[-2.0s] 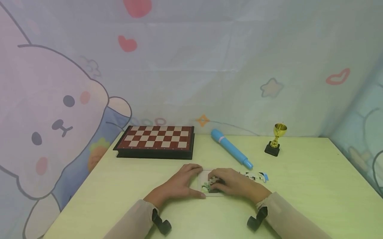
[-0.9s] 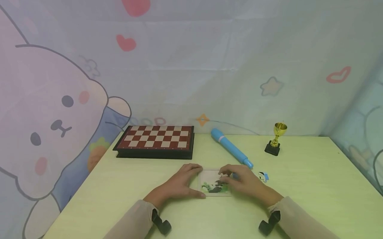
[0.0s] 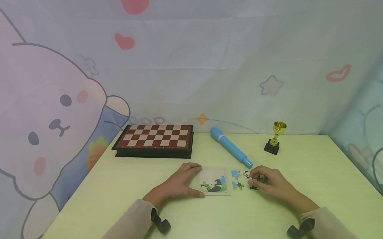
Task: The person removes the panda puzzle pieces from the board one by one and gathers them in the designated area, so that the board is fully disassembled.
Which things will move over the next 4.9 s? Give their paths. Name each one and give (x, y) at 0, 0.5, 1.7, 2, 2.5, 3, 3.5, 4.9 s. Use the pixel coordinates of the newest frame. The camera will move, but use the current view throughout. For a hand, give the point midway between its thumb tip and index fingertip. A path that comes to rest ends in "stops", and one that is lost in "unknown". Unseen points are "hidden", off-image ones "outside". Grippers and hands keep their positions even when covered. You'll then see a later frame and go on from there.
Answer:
right hand: (246, 176) (245, 176) (238, 177) (223, 177) (215, 177) stops

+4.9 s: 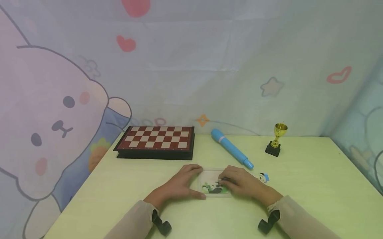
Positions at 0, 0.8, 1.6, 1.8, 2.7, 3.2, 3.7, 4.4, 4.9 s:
blue and black panda edge puzzle piece: (223, 181) (239, 179) (270, 187) stops
right hand: (217, 178) (234, 177) (262, 183) (262, 183) (262, 183) (263, 184) (264, 175) (213, 181) (204, 181)

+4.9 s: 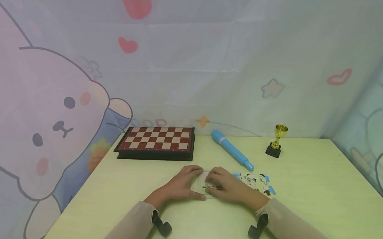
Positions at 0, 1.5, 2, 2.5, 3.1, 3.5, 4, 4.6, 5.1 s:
green bamboo corner puzzle piece: (206, 189) (206, 188) (207, 187) (207, 188) (208, 188) (208, 188) (208, 188) (223, 187) (240, 193)
right hand: (204, 182) (203, 182) (203, 182) (203, 184) (204, 185) (204, 184) (204, 185) (219, 182) (233, 187)

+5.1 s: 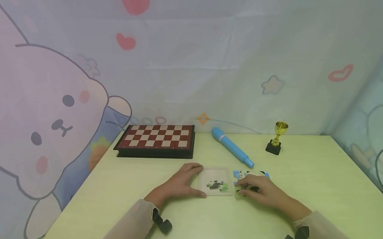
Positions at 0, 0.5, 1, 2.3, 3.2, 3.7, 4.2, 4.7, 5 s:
green bamboo corner puzzle piece: (240, 191) (241, 197) (240, 198) stops
right hand: (234, 184) (236, 190) (234, 191) (234, 192) (215, 184) (208, 177) (209, 179) stops

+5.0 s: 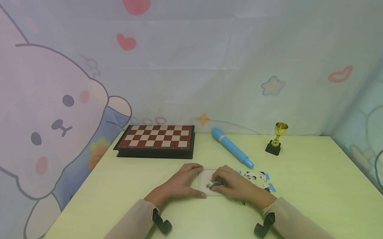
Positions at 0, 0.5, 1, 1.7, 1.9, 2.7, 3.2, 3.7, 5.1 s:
black panda legs puzzle piece: (214, 185) (214, 184) (214, 184) (213, 185) (213, 186) (214, 185) (213, 185) (213, 186) (255, 198)
right hand: (210, 181) (210, 181) (210, 181) (211, 181) (211, 181) (211, 182) (211, 181) (211, 181) (251, 193)

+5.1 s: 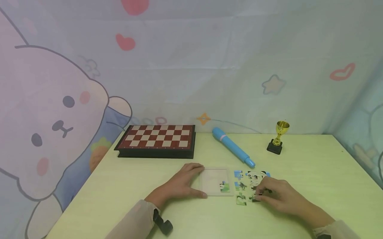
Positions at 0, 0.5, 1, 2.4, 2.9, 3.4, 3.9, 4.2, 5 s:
green grass corner puzzle piece: (225, 187) (225, 187) (225, 187) (225, 187) (224, 186) (224, 185) (230, 184) (248, 183) (277, 200)
right hand: (252, 192) (253, 195) (253, 195) (231, 183) (219, 181) (219, 181) (225, 179) (242, 179) (268, 192)

